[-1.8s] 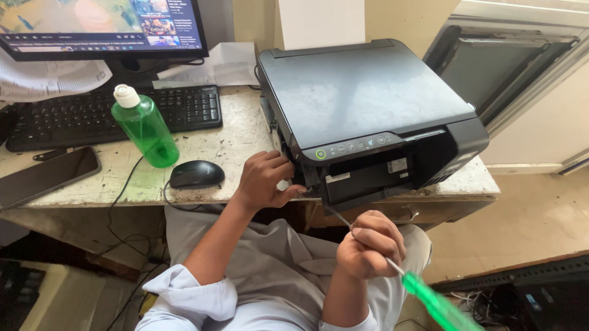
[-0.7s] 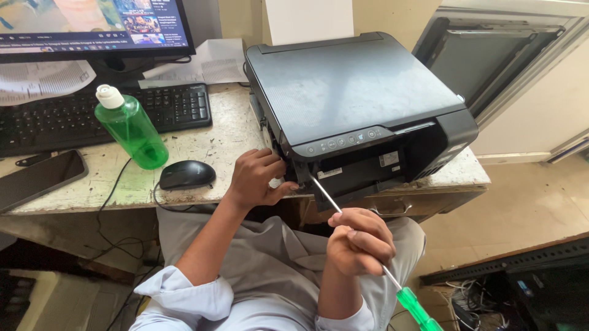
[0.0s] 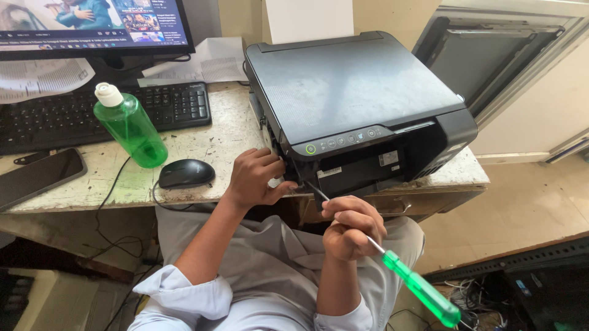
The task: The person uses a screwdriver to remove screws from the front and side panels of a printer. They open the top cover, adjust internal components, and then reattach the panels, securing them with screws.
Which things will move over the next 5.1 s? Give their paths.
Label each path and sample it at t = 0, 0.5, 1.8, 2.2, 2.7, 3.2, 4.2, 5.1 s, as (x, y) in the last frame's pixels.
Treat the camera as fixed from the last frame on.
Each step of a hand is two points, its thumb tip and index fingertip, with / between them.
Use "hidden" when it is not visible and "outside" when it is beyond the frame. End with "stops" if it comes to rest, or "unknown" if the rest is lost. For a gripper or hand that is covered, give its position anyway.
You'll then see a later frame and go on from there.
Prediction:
green-handled screwdriver: (384, 254) (381, 251) (403, 241) (400, 243) (399, 243) (397, 243) (403, 244) (193, 184)
left hand: (299, 185)/(275, 177) (297, 185)/(274, 177) (223, 131)/(249, 135) (253, 135)/(247, 134) (263, 144)/(248, 136) (262, 146)/(247, 136) (255, 140)/(249, 138) (179, 160)/(194, 182)
right hand: (361, 240)/(341, 213) (359, 239)/(338, 212) (374, 235)/(356, 213) (374, 234)/(353, 212) (374, 235)/(352, 210) (370, 234)/(352, 215) (377, 235)/(353, 213) (233, 190)/(224, 185)

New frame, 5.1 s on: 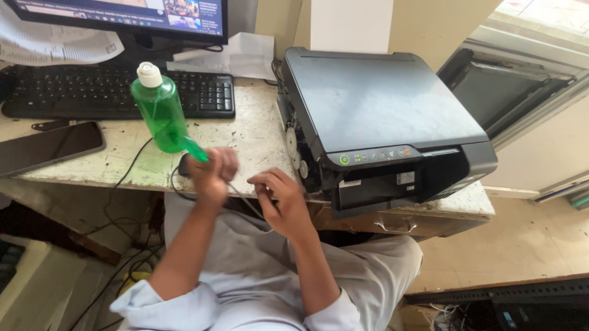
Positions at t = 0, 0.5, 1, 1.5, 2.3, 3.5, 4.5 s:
green-handled screwdriver: (219, 175) (134, 177) (138, 171) (140, 170) (141, 169) (207, 114) (262, 101)
green bottle with white cap: (158, 109) (158, 109) (158, 109) (158, 109) (158, 109) (158, 109) (193, 78)
black computer mouse: (195, 166) (203, 166) (205, 167) (205, 168) (204, 168) (217, 167) (217, 167)
left hand: (210, 149)/(218, 172) (106, 156)/(141, 175) (105, 140)/(136, 162) (107, 137)/(138, 161) (108, 137)/(139, 161) (121, 146)/(157, 147) (212, 111)/(187, 65)
right hand: (257, 185)/(249, 180) (204, 188)/(185, 166) (204, 187)/(183, 170) (204, 187)/(185, 172) (202, 188)/(184, 167) (248, 158)/(247, 154) (277, 160)/(276, 157)

